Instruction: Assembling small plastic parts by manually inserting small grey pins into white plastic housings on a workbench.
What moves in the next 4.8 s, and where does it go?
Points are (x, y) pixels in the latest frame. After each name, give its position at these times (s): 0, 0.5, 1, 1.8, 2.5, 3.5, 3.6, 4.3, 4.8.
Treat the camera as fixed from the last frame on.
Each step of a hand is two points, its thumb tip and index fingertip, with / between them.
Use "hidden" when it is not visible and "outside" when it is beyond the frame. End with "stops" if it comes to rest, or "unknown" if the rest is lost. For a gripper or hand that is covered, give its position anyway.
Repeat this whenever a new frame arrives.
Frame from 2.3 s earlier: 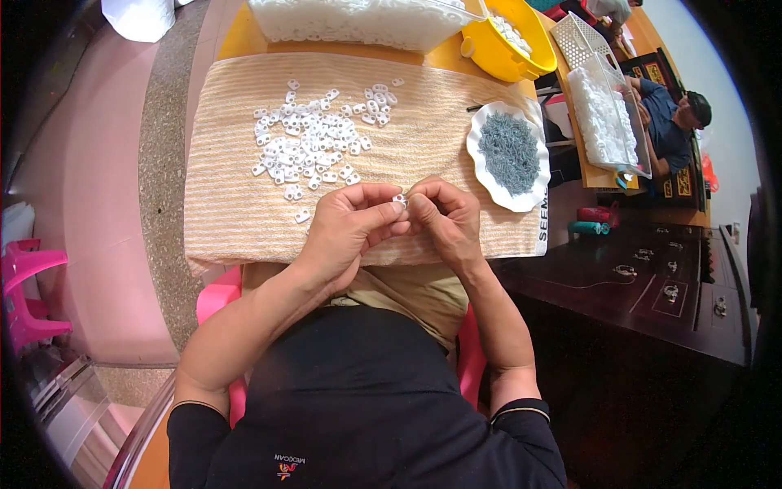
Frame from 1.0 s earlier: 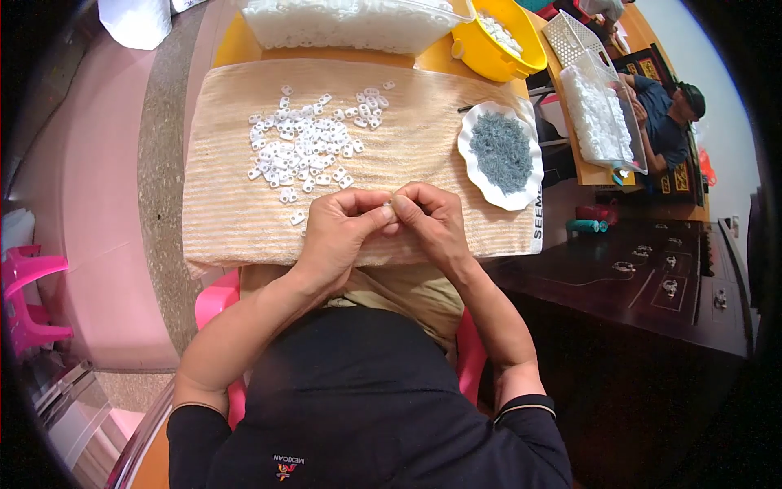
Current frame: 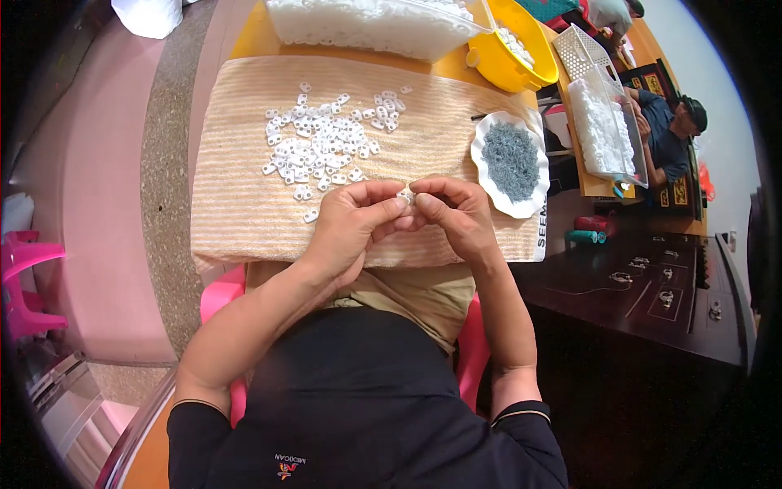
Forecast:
white oval plastic housing: hidden hidden hidden hidden (415, 148) (414, 149) (415, 151) (411, 181) (409, 186)
left hand: (400, 200)/(403, 191) (402, 202)/(404, 193) (396, 197)/(398, 187) (398, 197)/(397, 188) (395, 195)/(396, 187) stops
right hand: (421, 198)/(411, 191) (419, 201)/(411, 193) (420, 117)/(417, 108) (413, 122)/(413, 111) (425, 149)/(420, 142) (420, 159)/(417, 141) (420, 162)/(417, 143) (412, 195)/(406, 172) (412, 198)/(405, 173)

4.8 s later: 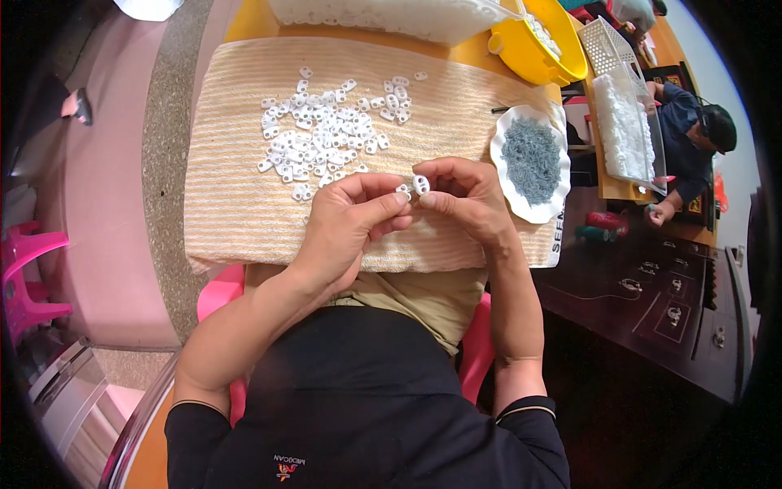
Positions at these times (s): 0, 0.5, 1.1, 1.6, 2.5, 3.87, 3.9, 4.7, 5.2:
left hand: (398, 196)/(400, 184) (401, 198)/(403, 186) (401, 197)/(403, 190) (403, 195)/(406, 189) (411, 200)/(407, 189) (409, 193)/(409, 198) (407, 192)/(407, 197) (428, 188)/(428, 184) (425, 207)/(425, 198)
right hand: (423, 200)/(416, 170) (419, 206)/(409, 178) (419, 206)/(408, 180) (421, 206)/(408, 180) (425, 216)/(414, 185) (547, 57)/(555, 53) (534, 64)/(540, 58) (442, 143)/(444, 130) (438, 153)/(439, 144)

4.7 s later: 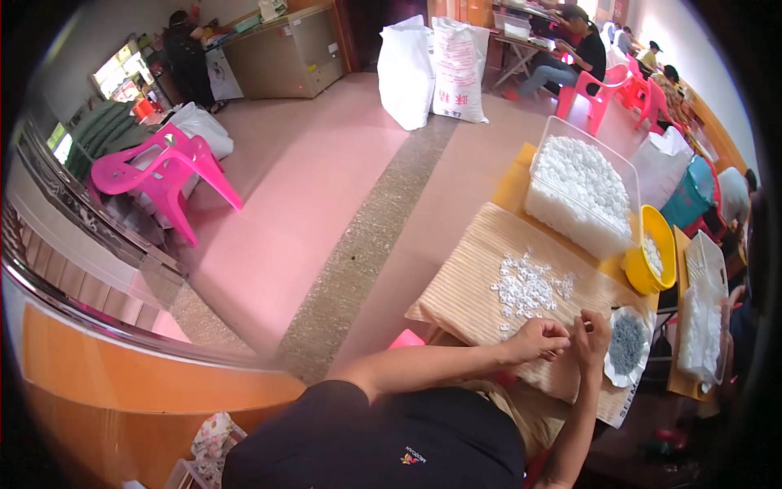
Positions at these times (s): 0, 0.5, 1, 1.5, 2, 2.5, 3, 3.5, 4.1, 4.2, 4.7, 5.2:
small white plastic insert: (581, 275) (581, 275) (581, 275) (581, 275) (572, 297) (562, 320) (551, 342) hidden hidden hidden hidden hidden
left hand: (565, 338)/(565, 338) (559, 350)/(560, 346) (561, 346)/(562, 343) (559, 346)/(560, 344) (559, 341)/(560, 339) (553, 323)/(559, 325) (556, 334)/(558, 332) (555, 337)/(557, 335) (556, 341)/(558, 339) stops
right hand: (579, 319)/(582, 312) (573, 327)/(576, 321) (572, 324)/(575, 319) (589, 286)/(589, 277) (585, 278)/(585, 278) (560, 334)/(564, 327) (572, 351)/(577, 346) (598, 357)/(606, 354) (598, 359)/(607, 356) (598, 360)/(606, 357) (598, 357)/(608, 351) (599, 356)/(609, 350)

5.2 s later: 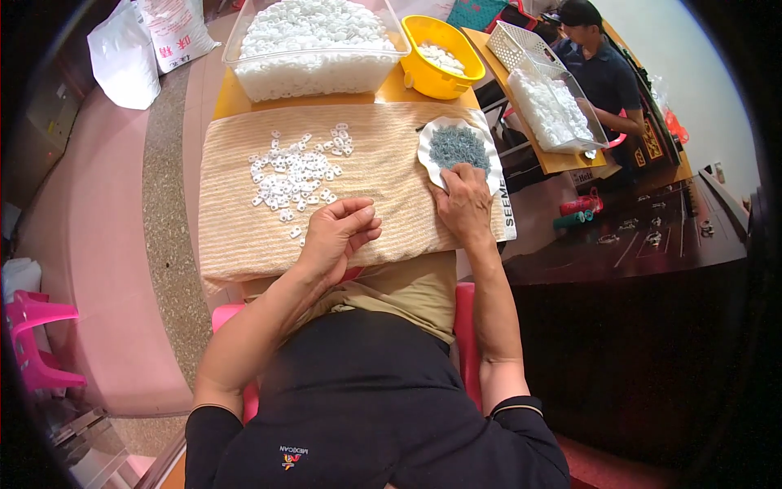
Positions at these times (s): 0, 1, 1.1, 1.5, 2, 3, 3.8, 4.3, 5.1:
small white plastic insert: hidden hidden hidden hidden (382, 215) hidden hidden (397, 209) (393, 222)
small grey pin: hidden hidden hidden (453, 175) (453, 175) (392, 217) (402, 207) (408, 202) (395, 211)
left hand: (368, 208)/(370, 204) (369, 210)/(371, 206) (370, 211)/(371, 207) (373, 213)/(375, 209) (373, 213)/(376, 210) (386, 217)/(392, 225) (436, 163)/(434, 157) (397, 201)/(398, 196) (387, 213)/(389, 208)
right hand: (437, 186)/(445, 174) (445, 183)/(447, 179) (447, 180)/(449, 177) (454, 178)/(456, 178) (455, 176)/(458, 178) (395, 221)/(397, 221) (405, 221)/(403, 213) (413, 203)/(409, 200) (400, 211)/(396, 211)

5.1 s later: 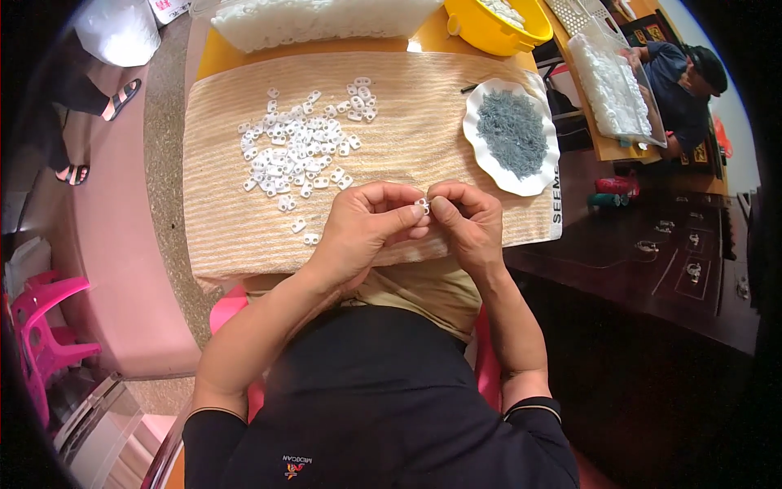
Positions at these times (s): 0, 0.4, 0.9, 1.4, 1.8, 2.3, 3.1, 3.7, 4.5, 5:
small white plastic insert: (423, 205) (420, 207) (418, 208) (417, 210) (415, 210) (414, 209) (415, 205) (411, 201) (380, 167) (376, 166)
white oval plastic housing: hidden hidden hidden hidden hidden hidden hidden hidden (367, 90) (392, 128)
small grey pin: (428, 200) (426, 204) (423, 204) (422, 206) hidden hidden hidden hidden (388, 160) (383, 158)
left hand: (417, 208)/(420, 198) (415, 209)/(419, 201) (413, 209)/(416, 202) (413, 211)/(417, 202) (412, 212)/(414, 204) (413, 211)/(414, 202) (410, 206)/(413, 199) (409, 204)/(411, 196) (375, 172)/(376, 159) (370, 171)/(372, 159)
right hand: (434, 202)/(429, 199) (432, 206)/(428, 204) (429, 208)/(425, 206) (428, 207)/(423, 202) (425, 208)/(420, 209) (422, 205)/(416, 211) (426, 203)/(416, 202) (422, 198)/(414, 199) (368, 91)/(376, 90) (394, 128)/(396, 125)

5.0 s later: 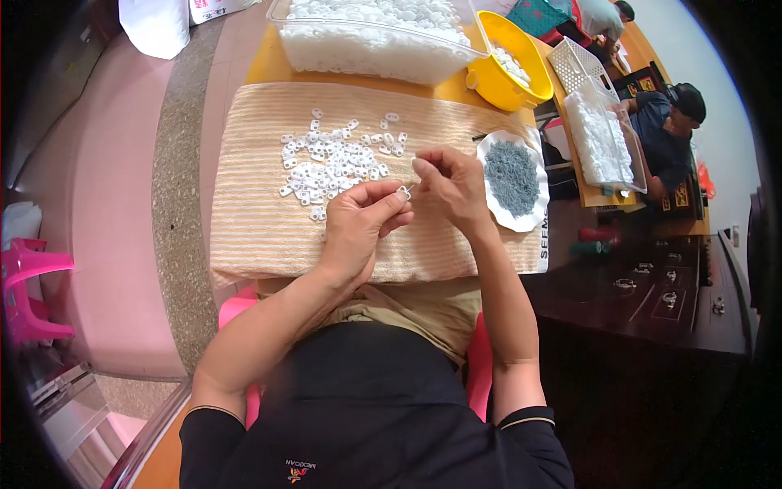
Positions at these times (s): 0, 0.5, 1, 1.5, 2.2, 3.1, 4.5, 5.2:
small white plastic insert: (403, 192) (409, 193) (412, 199) (412, 202) stops
white oval plastic housing: (415, 163) (414, 198) (420, 199) (426, 197) (426, 197) (429, 203) (429, 196) (422, 202)
left hand: (399, 195)/(400, 186) (399, 196)/(401, 186) (406, 201)/(409, 193) (406, 202)/(410, 196) (409, 205)/(411, 199) stops
right hand: (418, 163)/(418, 161) (420, 201)/(412, 190) (427, 205)/(417, 189) (433, 203)/(423, 187) (432, 204)/(423, 188) (433, 209)/(428, 192) (437, 201)/(425, 183) (432, 206)/(420, 192)

